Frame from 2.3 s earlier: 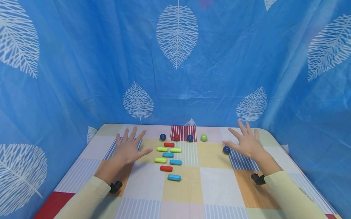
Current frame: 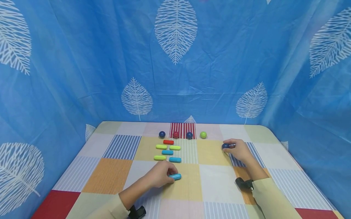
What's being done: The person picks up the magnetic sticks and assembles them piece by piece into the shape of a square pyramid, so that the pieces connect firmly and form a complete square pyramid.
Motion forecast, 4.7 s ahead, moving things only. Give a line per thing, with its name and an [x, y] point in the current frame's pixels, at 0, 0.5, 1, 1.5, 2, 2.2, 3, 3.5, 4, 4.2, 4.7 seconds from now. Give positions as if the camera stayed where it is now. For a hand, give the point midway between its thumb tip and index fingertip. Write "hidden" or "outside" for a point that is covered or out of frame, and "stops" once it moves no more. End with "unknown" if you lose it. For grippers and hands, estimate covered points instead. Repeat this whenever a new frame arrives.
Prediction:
dark blue magnetic ball: [226, 147] [224, 149] [222, 153] [218, 159] [215, 163] [215, 163] [215, 163] stops
light blue magnetic stick: [175, 177] [177, 176] [187, 167] [196, 164] [202, 163] [203, 163] [205, 163] [206, 162] stops
left hand: [177, 180] [181, 179] [190, 170] [200, 166] [205, 165] [206, 165] [203, 152] [196, 135] [194, 134] [194, 137] [196, 139]
right hand: [225, 147] [224, 149] [222, 154] [219, 160] [217, 164] [216, 165] [216, 164] [218, 162] stops

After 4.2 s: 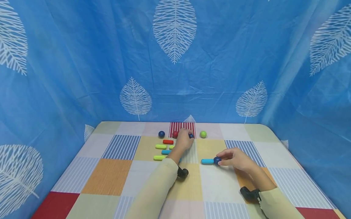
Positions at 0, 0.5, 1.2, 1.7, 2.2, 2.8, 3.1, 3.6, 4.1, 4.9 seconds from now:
dark blue magnetic ball: [218, 161] [218, 161] [218, 160] [218, 161] [217, 164] [216, 164] [216, 165] [218, 166] [219, 168] [218, 170]
dark blue magnetic ball: [190, 136] [192, 138] [195, 149] [195, 160] [196, 162] [196, 163] [196, 162] [196, 162] [203, 155] [210, 152]
red magnetic stick: [164, 166] [164, 166] [164, 166] [164, 166] [164, 166] [165, 166] [165, 166] [166, 166] [167, 167] [174, 164]
left hand: [194, 136] [196, 138] [198, 150] [198, 161] [199, 164] [190, 163] [178, 166] [168, 169] [170, 170] [175, 168]
right hand: [218, 161] [219, 162] [219, 162] [219, 162] [218, 164] [212, 162] [208, 162] [205, 163] [209, 159] [212, 160]

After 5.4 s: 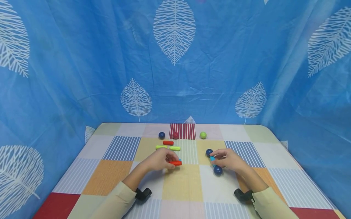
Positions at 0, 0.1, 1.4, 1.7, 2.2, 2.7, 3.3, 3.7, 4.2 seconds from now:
red magnetic stick: [175, 163] [176, 162] [199, 153] [200, 153] stops
left hand: [178, 166] [179, 165] [201, 155] [203, 154] [205, 154] [205, 139] [207, 135] [207, 138] [206, 139]

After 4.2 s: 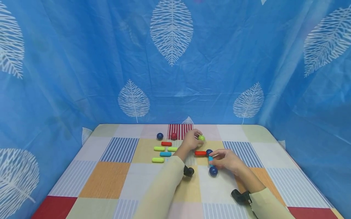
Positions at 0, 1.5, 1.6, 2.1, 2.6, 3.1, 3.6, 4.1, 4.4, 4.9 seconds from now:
dark blue magnetic ball: [213, 171] [214, 171] [214, 171] [213, 171] [213, 171] [213, 171] [199, 177] [193, 176] [189, 173] [189, 172]
light blue magnetic stick: [211, 161] [211, 161] [211, 161] [211, 161] [210, 161] [211, 162] [206, 171] [202, 174] [200, 173] [199, 172]
dark blue magnetic ball: [210, 153] [209, 153] [209, 153] [209, 153] [209, 153] [209, 153] [212, 163] [212, 170] [210, 172] [209, 172]
red magnetic stick: [201, 153] [200, 154] [200, 154] [200, 154] [199, 153] [200, 153] [206, 156] [208, 161] stops
lime green magnetic ball: [201, 139] [190, 150] [190, 151] [191, 154] [190, 152] [190, 154] [200, 150] [205, 153] stops
left hand: [204, 139] [194, 151] [194, 152] [194, 154] [194, 153] [193, 158] [201, 178] [196, 178] [193, 175] [191, 174]
right hand: [210, 161] [211, 161] [211, 161] [210, 161] [211, 160] [209, 154] [211, 165] [212, 172] [211, 174] [210, 174]

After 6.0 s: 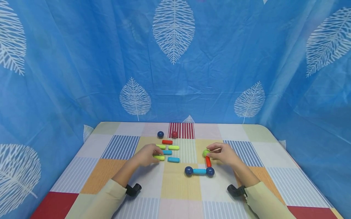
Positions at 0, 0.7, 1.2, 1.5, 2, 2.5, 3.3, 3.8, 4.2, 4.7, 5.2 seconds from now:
lime yellow magnetic stick: [159, 158] [159, 158] [159, 158] [161, 157] [171, 155] [186, 153] [197, 152] stops
left hand: [163, 160] [162, 160] [161, 160] [164, 160] [174, 157] [189, 156] [200, 155] [200, 156] [197, 152] [179, 131] [178, 133]

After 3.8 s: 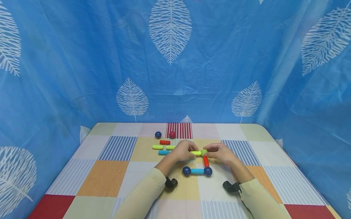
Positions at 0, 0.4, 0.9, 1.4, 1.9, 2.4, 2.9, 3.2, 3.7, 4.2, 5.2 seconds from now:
red magnetic ball: [172, 135] [172, 135] [172, 135] [173, 134] [174, 134] [180, 138] [183, 146] [184, 150] [186, 154] stops
left hand: [198, 155] [194, 152] [176, 131] [176, 134] [177, 134] [183, 138] [186, 146] [187, 151] [188, 155] [179, 160] [179, 163]

